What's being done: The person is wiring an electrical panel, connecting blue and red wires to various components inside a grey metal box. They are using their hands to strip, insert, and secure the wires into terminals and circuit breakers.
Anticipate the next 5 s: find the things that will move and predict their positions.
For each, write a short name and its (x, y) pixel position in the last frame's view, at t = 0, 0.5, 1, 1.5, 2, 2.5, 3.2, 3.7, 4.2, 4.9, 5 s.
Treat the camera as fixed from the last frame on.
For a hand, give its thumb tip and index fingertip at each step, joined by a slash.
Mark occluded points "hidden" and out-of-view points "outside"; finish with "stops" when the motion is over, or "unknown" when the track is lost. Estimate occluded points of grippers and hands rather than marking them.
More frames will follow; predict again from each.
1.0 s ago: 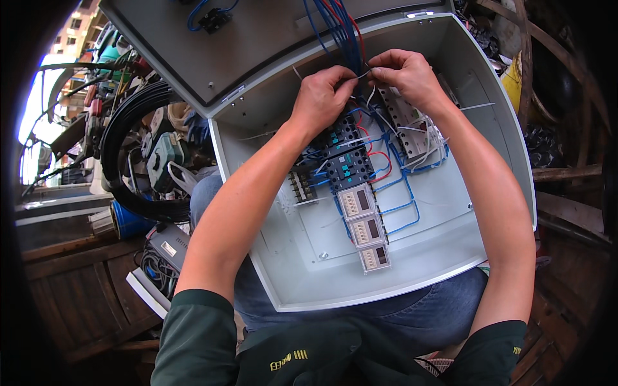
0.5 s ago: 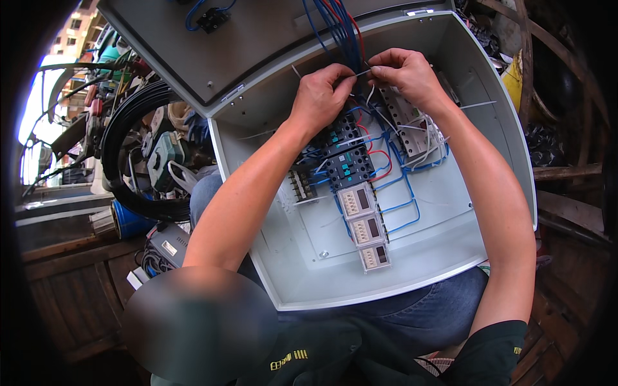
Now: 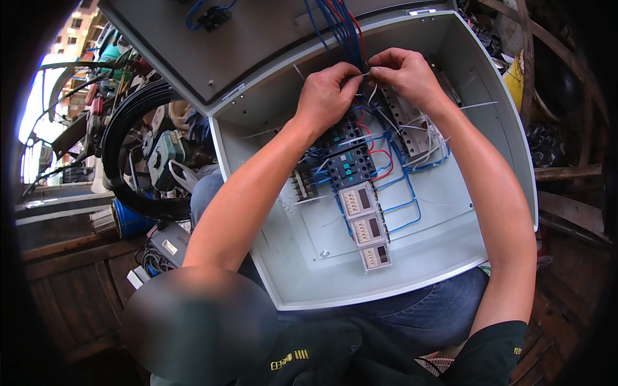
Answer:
white cable tie: (365, 74) (369, 70) (372, 71) (373, 71) (381, 68) (364, 71) (354, 72) (359, 72) (374, 58) (361, 69) (363, 73)
bundle of blue and red wires: (351, 42) (349, 39) (350, 41) (349, 43) (343, 30) (345, 59) hidden hidden hidden (333, 29) (336, 26)
left hand: (358, 79)/(356, 75) (362, 74)/(359, 70) (371, 83)/(368, 80) (363, 82)/(368, 77) (355, 74)/(357, 72) (337, 56)/(339, 52) (334, 56)/(341, 54) (332, 57)/(334, 55) (341, 55)/(342, 51) (320, 51)/(338, 35) (279, 52)/(290, 34)
right hand: (371, 69)/(369, 63) (375, 74)/(376, 69) (375, 77)/(375, 75) (378, 77)/(379, 76) (398, 65)/(402, 55) (377, 82)/(373, 77) (364, 89)/(365, 88) (375, 93)/(375, 91) (392, 51)/(402, 52) (373, 73)/(381, 69) (366, 86)/(377, 81)

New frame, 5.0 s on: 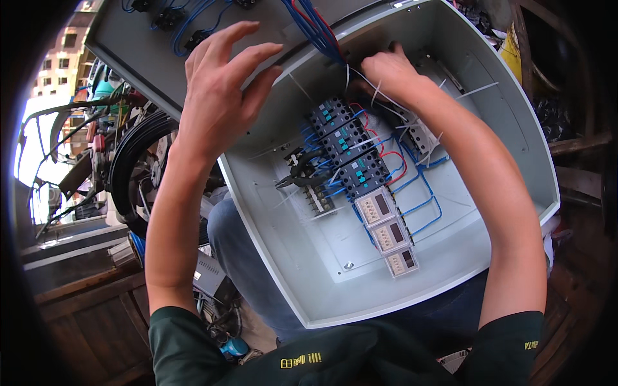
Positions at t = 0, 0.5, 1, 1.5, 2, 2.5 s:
white cable tie: (358, 74) (369, 67) (369, 67) hidden hidden hidden
left hand: (267, 69)/(275, 48) (216, 103)/(216, 95) (224, 104)/(224, 99) (224, 112)/(225, 106) (241, 108)/(243, 106) (234, 106)/(236, 102)
right hand: (363, 87)/(374, 80) (377, 70)/(377, 64) (289, 165)/(294, 164) (284, 168)/(282, 154) (275, 156)/(278, 136) (260, 144)/(274, 142)

